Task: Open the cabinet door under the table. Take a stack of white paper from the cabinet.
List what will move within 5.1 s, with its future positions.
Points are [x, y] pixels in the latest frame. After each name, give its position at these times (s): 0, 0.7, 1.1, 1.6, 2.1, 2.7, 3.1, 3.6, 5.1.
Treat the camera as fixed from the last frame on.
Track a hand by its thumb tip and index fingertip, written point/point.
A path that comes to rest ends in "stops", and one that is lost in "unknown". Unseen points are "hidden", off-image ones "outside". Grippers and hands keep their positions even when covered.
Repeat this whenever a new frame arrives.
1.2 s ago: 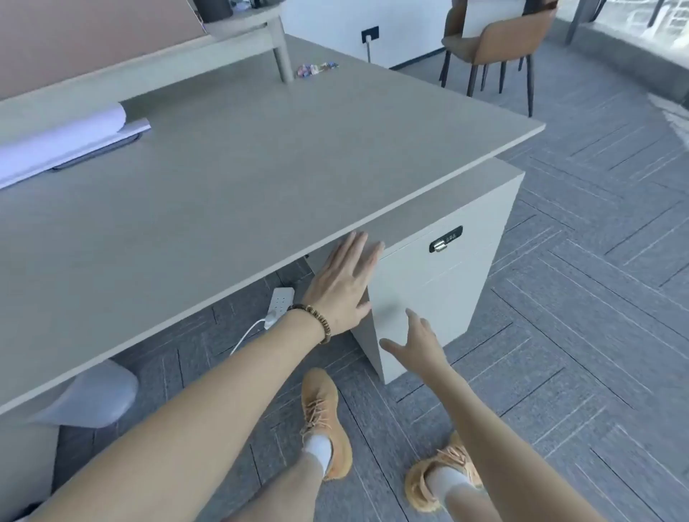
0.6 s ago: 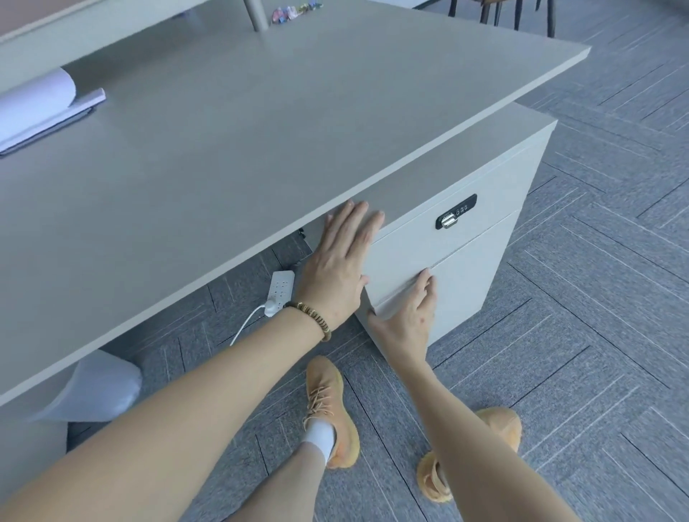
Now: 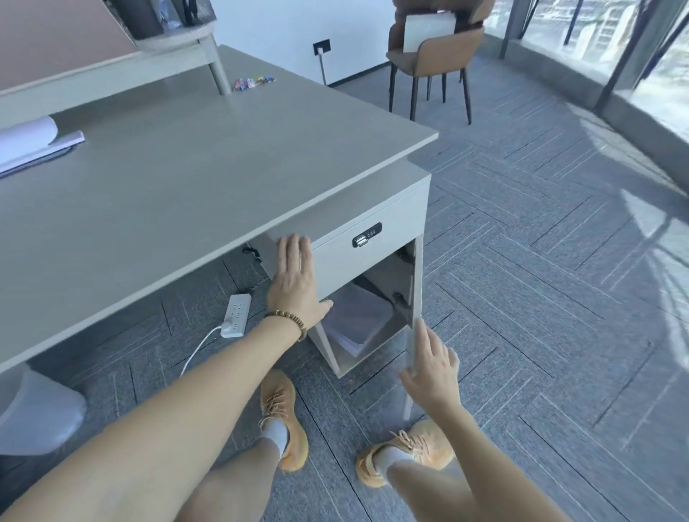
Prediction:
light gray cabinet door: [415, 323] [463, 316] [478, 306] [478, 306] [478, 306] [478, 306] [478, 306] [478, 306] hidden
stack of white paper: [355, 315] [355, 315] [355, 315] [355, 315] [355, 315] [347, 311] [360, 327] [363, 335] [354, 307]
left hand: [336, 302]/[300, 239] [338, 301]/[297, 246] [341, 294]/[301, 245] [371, 346]/[344, 320] [369, 344]/[342, 328] [368, 341]/[338, 329] [374, 363]/[346, 352] [363, 361]/[350, 371] [307, 401]/[311, 370]
right hand: [410, 372]/[420, 321] [441, 316]/[483, 286] [423, 315]/[451, 286] [390, 334]/[402, 321] [379, 330]/[387, 318] [370, 321]/[382, 303] [390, 343]/[401, 338] [393, 345]/[394, 344] [444, 311]/[443, 294]

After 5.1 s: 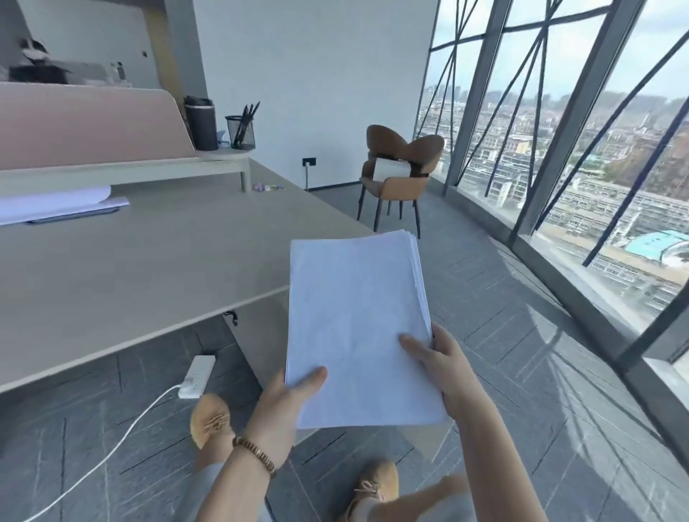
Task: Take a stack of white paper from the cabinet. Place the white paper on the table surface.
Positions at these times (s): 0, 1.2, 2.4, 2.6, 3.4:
stack of white paper: [358, 329] [228, 200] [228, 201] [228, 199] [269, 214]
left hand: [329, 378]/[331, 363] [201, 224]/[194, 212] [211, 228]/[207, 224] [211, 223]/[207, 219] [256, 213]/[249, 220]
right hand: [402, 339]/[402, 333] [262, 219]/[258, 201] [253, 213]/[258, 202] [254, 223]/[259, 216] [288, 214]/[295, 211]

